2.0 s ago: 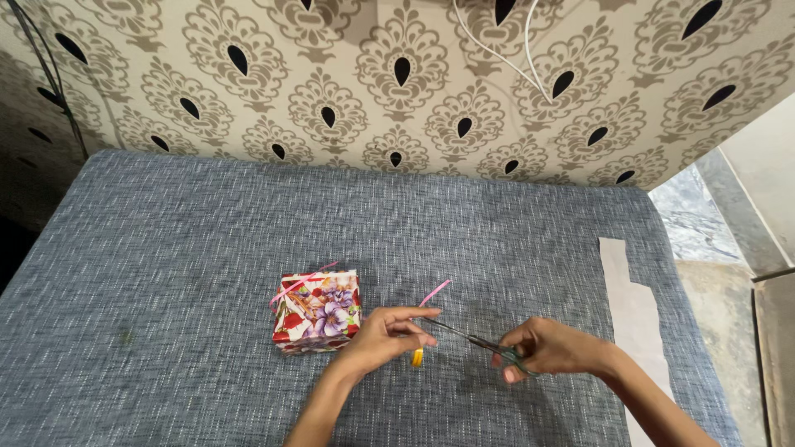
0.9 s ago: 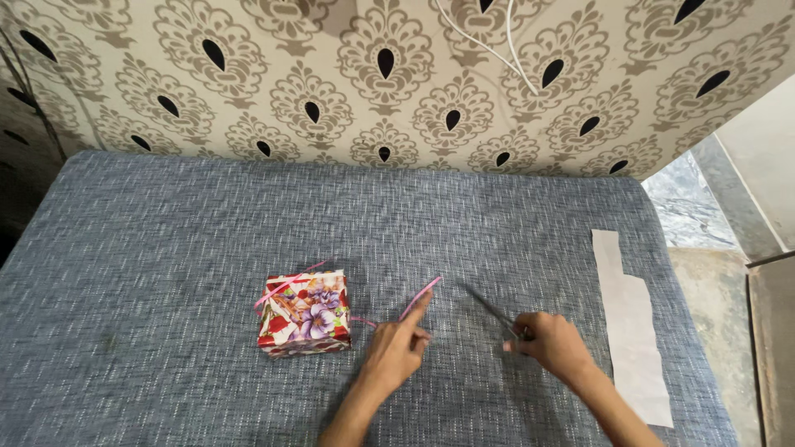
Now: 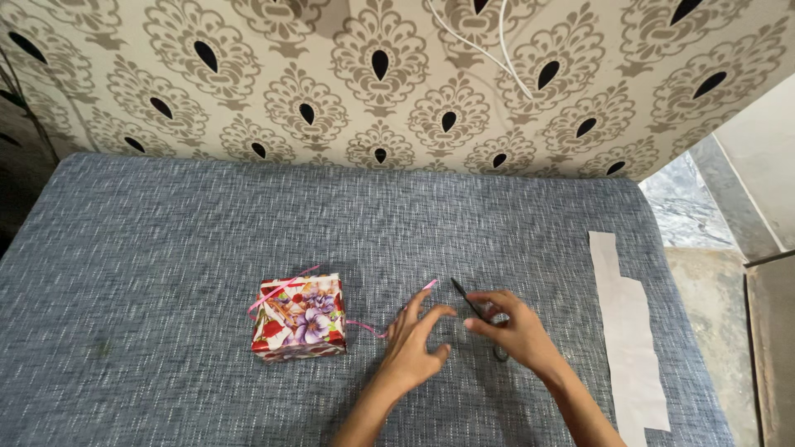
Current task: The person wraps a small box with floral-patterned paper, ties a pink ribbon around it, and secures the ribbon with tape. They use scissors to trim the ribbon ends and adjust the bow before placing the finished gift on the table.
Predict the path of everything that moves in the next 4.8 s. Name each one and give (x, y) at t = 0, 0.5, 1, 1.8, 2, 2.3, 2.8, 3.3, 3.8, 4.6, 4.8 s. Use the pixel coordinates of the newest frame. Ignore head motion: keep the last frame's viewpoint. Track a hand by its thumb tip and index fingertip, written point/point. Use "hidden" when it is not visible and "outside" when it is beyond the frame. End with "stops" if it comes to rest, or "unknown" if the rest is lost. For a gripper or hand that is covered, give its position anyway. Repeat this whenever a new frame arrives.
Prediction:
pink ribbon: (373, 329) (373, 329) (373, 329) (278, 291) (280, 291) (282, 288) (308, 307) (316, 311) (318, 308) (323, 312) (325, 312)
left hand: (446, 353)/(451, 316) (434, 343)/(433, 312) (391, 340)/(389, 310) (281, 324)/(240, 286) (287, 324)/(225, 296) (282, 326)/(229, 302) (285, 328)/(254, 299) (281, 330)/(249, 302) (352, 346)/(334, 312) stops
right hand: (470, 325)/(471, 300) (444, 313)/(448, 308) (390, 312)/(395, 306) (304, 279)/(301, 250) (300, 284)/(299, 261) (300, 285)/(300, 259) (339, 302)/(354, 278) (347, 307)/(369, 278) (353, 305)/(372, 277) (363, 310)/(378, 284) (362, 313)/(379, 284)

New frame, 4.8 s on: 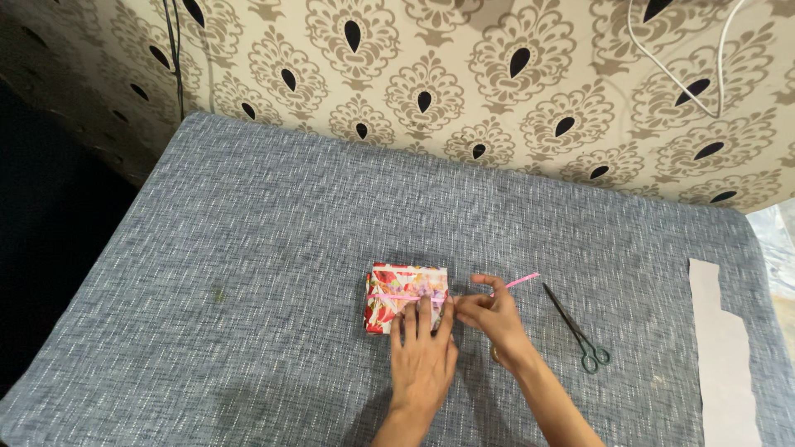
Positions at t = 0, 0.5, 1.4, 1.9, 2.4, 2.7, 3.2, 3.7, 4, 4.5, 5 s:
small yellow tape roll: (494, 353) (494, 353) (494, 353) (494, 353) (494, 353) (494, 353) (494, 353) (506, 350) (503, 350) (509, 365) (506, 363)
pink ribbon: (425, 298) (448, 302) (411, 293) (412, 293) (412, 293) (434, 296) (459, 300) stops
left hand: (451, 339)/(446, 299) (451, 336)/(445, 297) (451, 335)/(442, 305) (452, 335)/(442, 302) (451, 334)/(440, 306) (453, 332)/(444, 294) (492, 371)/(503, 342) (511, 370)/(503, 328) (510, 360)/(500, 324) (522, 364)/(525, 346) (514, 358)/(516, 345)
right hand: (461, 304)/(475, 280) (474, 283)/(464, 276) (425, 302)/(427, 293) (424, 302)/(423, 256) (421, 304)/(420, 266) (455, 288)/(459, 269) (530, 346)/(523, 333) (520, 349)/(509, 322) (520, 345)/(517, 337) (534, 343)/(532, 324) (553, 353)/(549, 330)

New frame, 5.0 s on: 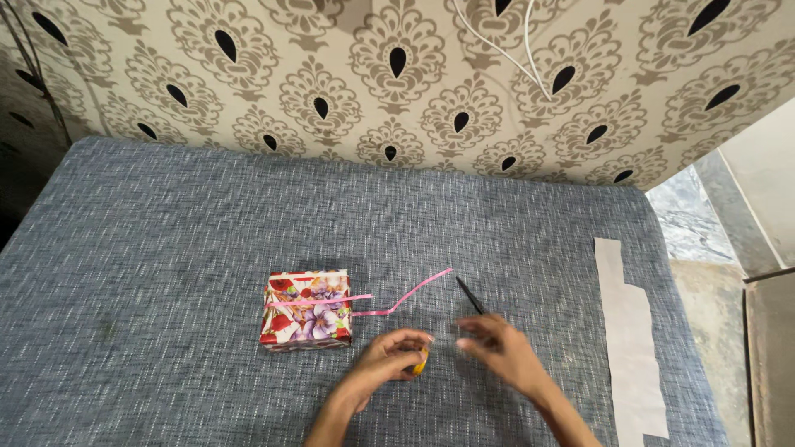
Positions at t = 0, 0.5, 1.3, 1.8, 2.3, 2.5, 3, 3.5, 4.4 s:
green-handled scissors: (475, 302) (475, 302) (493, 321) (495, 321) (485, 349) (478, 357) (475, 361) (486, 335) (468, 320)
small yellow tape roll: (420, 361) (423, 363) (422, 355) (413, 347) (403, 350) (404, 352) (408, 360) (408, 352) (422, 364)
left hand: (423, 356)/(429, 342) (428, 356)/(423, 333) (420, 361)/(431, 340) (416, 339)/(423, 319) (414, 331)/(420, 319) (415, 334)/(422, 318) (420, 346)/(428, 332) (418, 347)/(423, 305) (433, 360)/(438, 327)
right hand: (463, 346)/(461, 324) (435, 342)/(440, 336) (512, 355)/(515, 328) (512, 351)/(507, 333) (503, 390)/(521, 378) (502, 399)/(526, 387) (497, 399)/(517, 392) (510, 363)/(515, 358) (452, 335)/(454, 315)

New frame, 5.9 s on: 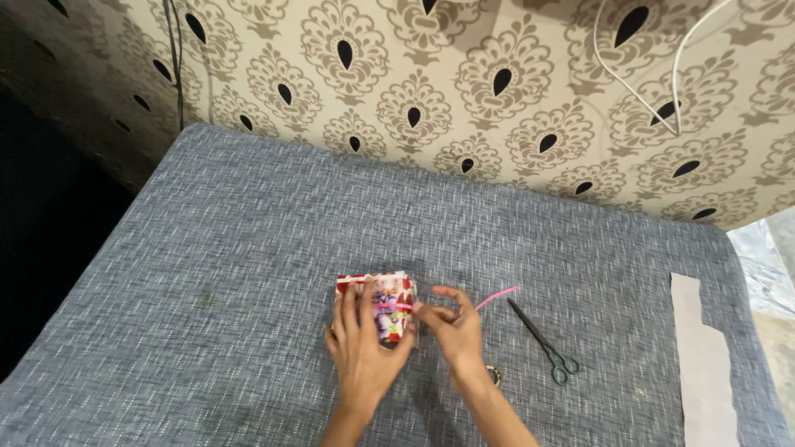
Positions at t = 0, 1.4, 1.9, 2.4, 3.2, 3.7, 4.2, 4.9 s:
floral wrapped gift box: (379, 304) (338, 304) (335, 307) (332, 307) (329, 307) (327, 304) (340, 305) (365, 312)
pink ribbon: (404, 307) (328, 295) (374, 309) (399, 312) (377, 309) (383, 308) (389, 308) (411, 307)
left hand: (411, 328)/(366, 281) (326, 326)/(321, 301) (326, 326)/(320, 301) (326, 325)/(320, 301) (322, 327)/(316, 302) (317, 324)/(312, 298) (322, 320)/(322, 298) (396, 344)/(346, 304)
right hand: (418, 308)/(432, 289) (359, 287)/(349, 280) (346, 292)/(344, 296) (337, 304)/(342, 295) (333, 292)/(334, 267) (325, 310)/(330, 261) (413, 293)/(412, 277) (436, 307)/(435, 296)

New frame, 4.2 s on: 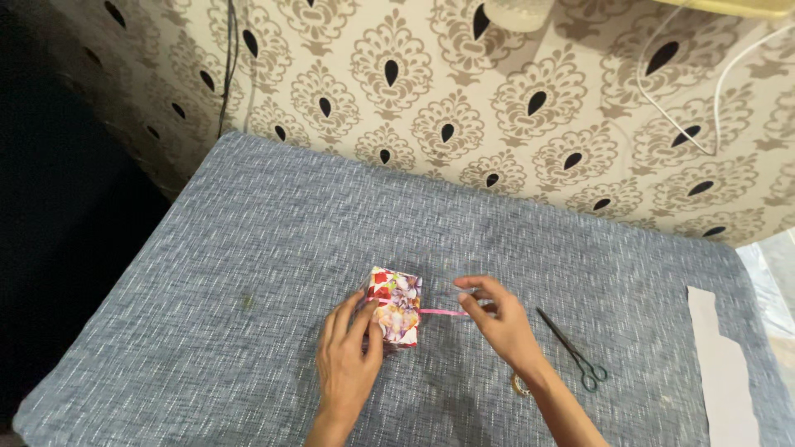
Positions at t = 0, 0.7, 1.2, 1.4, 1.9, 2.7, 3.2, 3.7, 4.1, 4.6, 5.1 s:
floral wrapped gift box: (393, 308) (418, 315) (444, 314) (447, 314) (453, 317) stops
green-handled scissors: (574, 351) (574, 351) (574, 351) (574, 351) (574, 351) (574, 351) (574, 351) (574, 351) (573, 352) (586, 361) (591, 386)
small yellow tape roll: (519, 384) (519, 384) (519, 384) (519, 384) (519, 384) (519, 382) (524, 390) (521, 392) (517, 386) (501, 370) (501, 370)
pink ribbon: (435, 312) (457, 312) (478, 314) (494, 322) stops
left hand: (373, 322)/(371, 301) (444, 346)/(394, 307) (471, 352)/(419, 306) (475, 354)/(423, 306) (522, 398)/(531, 378) (528, 397)/(522, 335) (534, 407)/(524, 340) (526, 403)/(532, 376) (525, 397)/(524, 367) (508, 382)/(511, 355) (504, 382)/(511, 353)
right hand: (460, 297)/(456, 283) (483, 311)/(479, 302) (501, 300)/(495, 285) (532, 304)/(519, 293) (541, 396)/(540, 373) (532, 393)/(528, 357) (534, 375)/(527, 376) (543, 368)/(535, 360) (586, 383)/(592, 359) (598, 400)/(583, 378) (593, 438)/(595, 420)

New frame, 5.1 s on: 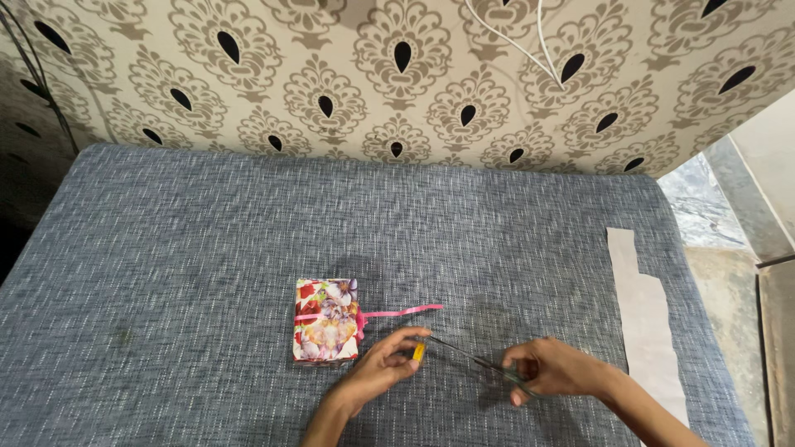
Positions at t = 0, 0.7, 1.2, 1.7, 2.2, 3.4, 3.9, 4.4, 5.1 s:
floral wrapped gift box: (325, 322) (325, 322) (325, 322) (325, 322) (325, 322) (306, 325) (312, 324) stops
green-handled scissors: (486, 363) (486, 361) (491, 329) (468, 340) (468, 340) (468, 340) (468, 340) hidden hidden
pink ribbon: (384, 314) (384, 314) (384, 314) (384, 314) (384, 314) (337, 292) (311, 319) (260, 331) (245, 330)
left hand: (418, 367)/(426, 334) (423, 372)/(432, 324) (434, 374)/(436, 324) (445, 378)/(454, 340) (407, 348)/(429, 306) (308, 312)/(299, 297) (295, 311)/(290, 308) (293, 308)/(289, 312) (296, 311)/(288, 304)
right hand: (510, 405)/(516, 384) (505, 398)/(521, 379) (519, 351)/(516, 334) (467, 340)/(460, 326) (461, 312)/(457, 305) (333, 342)/(348, 277) (351, 309)/(339, 299) (326, 309)/(326, 304) (308, 318)/(314, 307)

